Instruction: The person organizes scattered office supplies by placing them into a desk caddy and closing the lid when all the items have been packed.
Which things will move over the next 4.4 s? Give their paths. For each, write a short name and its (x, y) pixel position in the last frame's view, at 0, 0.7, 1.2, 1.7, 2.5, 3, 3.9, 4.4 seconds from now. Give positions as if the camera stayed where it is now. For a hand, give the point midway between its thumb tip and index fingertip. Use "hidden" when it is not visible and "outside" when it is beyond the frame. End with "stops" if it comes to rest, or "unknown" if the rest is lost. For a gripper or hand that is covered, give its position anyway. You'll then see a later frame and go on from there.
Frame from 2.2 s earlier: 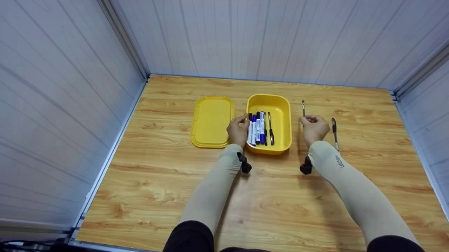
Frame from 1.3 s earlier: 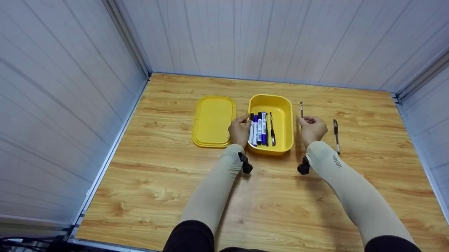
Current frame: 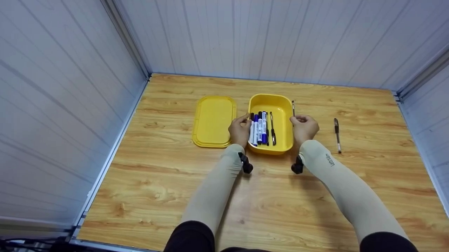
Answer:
black gel pen with clear barrel: (294, 118) (290, 118) (285, 118) (278, 119) (272, 123) (271, 127) stops
right hand: (291, 115) (287, 116) (281, 116) (274, 118) (269, 122) (268, 126) (273, 113) (290, 112)

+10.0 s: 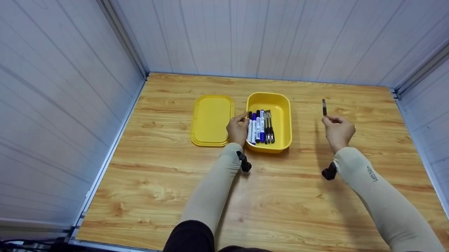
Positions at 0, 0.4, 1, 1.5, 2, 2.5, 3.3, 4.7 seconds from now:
black capped gel pen: (326, 118) (321, 118) (318, 118) (313, 118) (308, 117) (304, 117) (297, 116) (283, 116)
right hand: (321, 115) (318, 115) (314, 115) (309, 115) (304, 114) (300, 114) (293, 113) (280, 114)

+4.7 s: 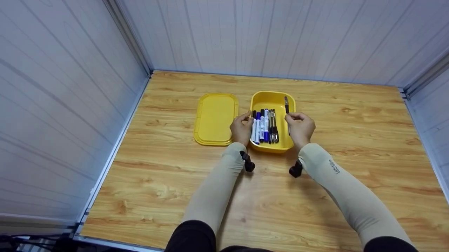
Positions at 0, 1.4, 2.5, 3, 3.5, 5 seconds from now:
black capped gel pen: (288, 115) (278, 123) (278, 127) stops
right hand: (285, 113) (275, 122) (275, 129) stops

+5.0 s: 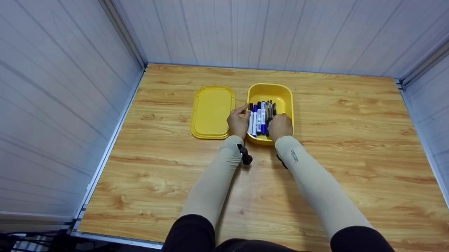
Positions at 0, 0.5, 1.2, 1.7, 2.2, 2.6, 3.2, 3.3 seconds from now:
left hand: (246, 106) (246, 106) (245, 105) (197, 109) (189, 124) stops
right hand: (272, 121) (275, 107) (289, 104) (290, 104) (289, 104) (289, 104) (292, 90) (289, 85)

